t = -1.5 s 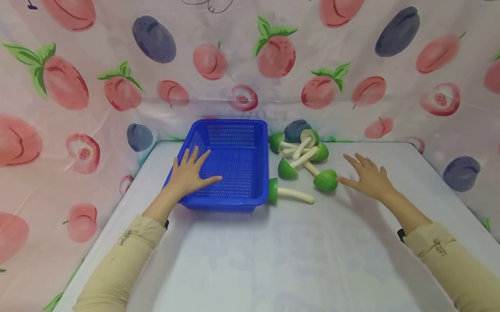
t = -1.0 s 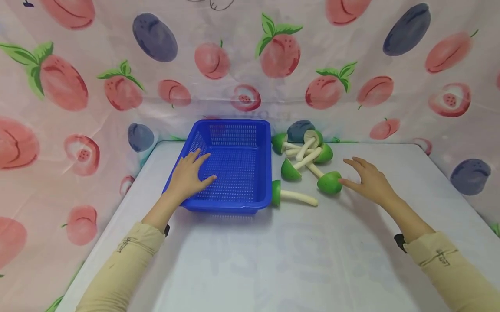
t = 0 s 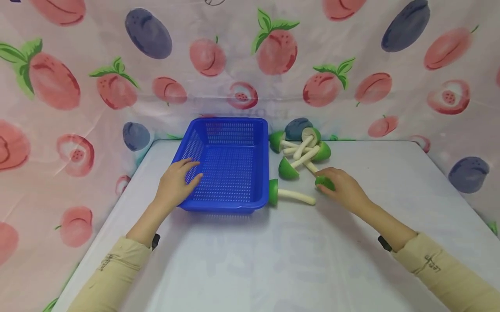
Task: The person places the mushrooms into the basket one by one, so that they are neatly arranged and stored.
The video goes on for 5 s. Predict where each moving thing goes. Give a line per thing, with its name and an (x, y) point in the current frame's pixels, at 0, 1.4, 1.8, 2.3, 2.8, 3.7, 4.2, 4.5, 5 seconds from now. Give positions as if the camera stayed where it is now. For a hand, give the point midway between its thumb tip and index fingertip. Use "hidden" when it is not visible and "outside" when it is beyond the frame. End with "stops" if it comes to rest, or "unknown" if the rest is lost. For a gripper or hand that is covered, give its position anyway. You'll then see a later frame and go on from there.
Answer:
green-capped toy mushroom: (288, 194) (286, 193) (288, 194) (294, 186) (292, 166) (245, 136) (225, 128) (213, 123) (210, 125)
right hand: (318, 180) (290, 195) (292, 195) (302, 189) (298, 168) (257, 140) (236, 130) (224, 124) (219, 127)

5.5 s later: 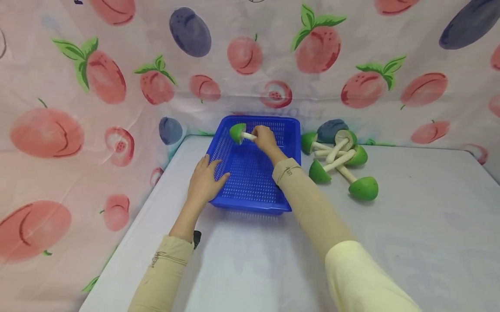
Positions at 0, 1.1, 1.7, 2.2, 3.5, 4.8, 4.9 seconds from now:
right hand: (253, 137) (255, 140) (254, 139) (237, 114) (315, 132) (368, 171) (367, 173)

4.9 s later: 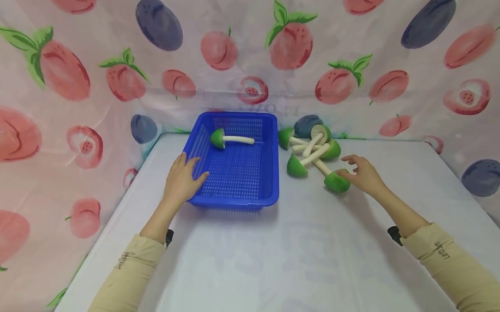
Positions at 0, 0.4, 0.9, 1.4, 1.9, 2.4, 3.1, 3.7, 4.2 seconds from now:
green-capped toy mushroom: (330, 176) (330, 176) (330, 175) (335, 178) (345, 178) (344, 168) (315, 151) (304, 137) (275, 133)
right hand: (340, 166) (337, 169) (336, 171) (339, 176) (350, 177) (350, 169) (321, 151) (307, 134) (280, 128)

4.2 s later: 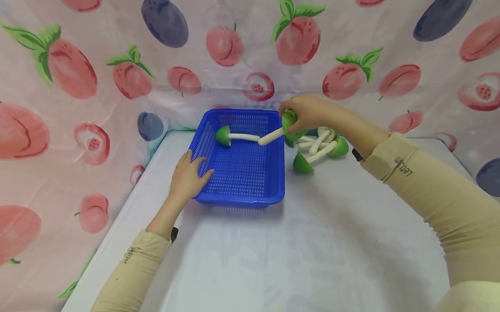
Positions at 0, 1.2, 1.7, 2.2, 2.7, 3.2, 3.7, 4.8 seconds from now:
green-capped toy mushroom: (281, 130) (248, 132) (248, 137) (252, 144) (251, 140) stops
right hand: (286, 125) (253, 128) (254, 139) (259, 144) (259, 137) (256, 133) (253, 120) (268, 109)

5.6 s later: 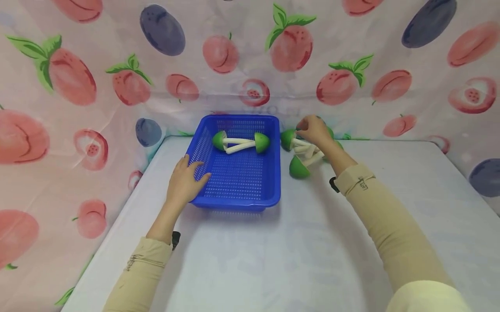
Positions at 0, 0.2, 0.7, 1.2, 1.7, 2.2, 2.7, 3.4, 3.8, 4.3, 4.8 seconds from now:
green-capped toy mushroom: (316, 140) (316, 140) (316, 140) (318, 139) (318, 139) (321, 136) (319, 133) (305, 126) (295, 128) (289, 126) (284, 126)
right hand: (300, 130) (305, 135) (313, 144) (314, 145) (318, 144) (321, 142) (320, 141) (311, 135) (297, 140) (291, 140) (287, 142)

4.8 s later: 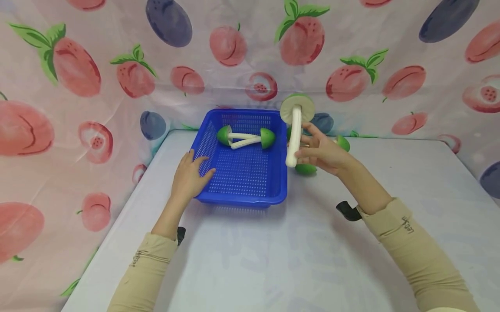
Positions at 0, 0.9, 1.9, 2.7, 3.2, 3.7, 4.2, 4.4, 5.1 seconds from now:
green-capped toy mushroom: (296, 123) (277, 117) (233, 109) (220, 120) (223, 136) (225, 146) (230, 150) stops
right hand: (296, 139) (280, 132) (240, 123) (231, 132) (239, 144) (244, 147) stops

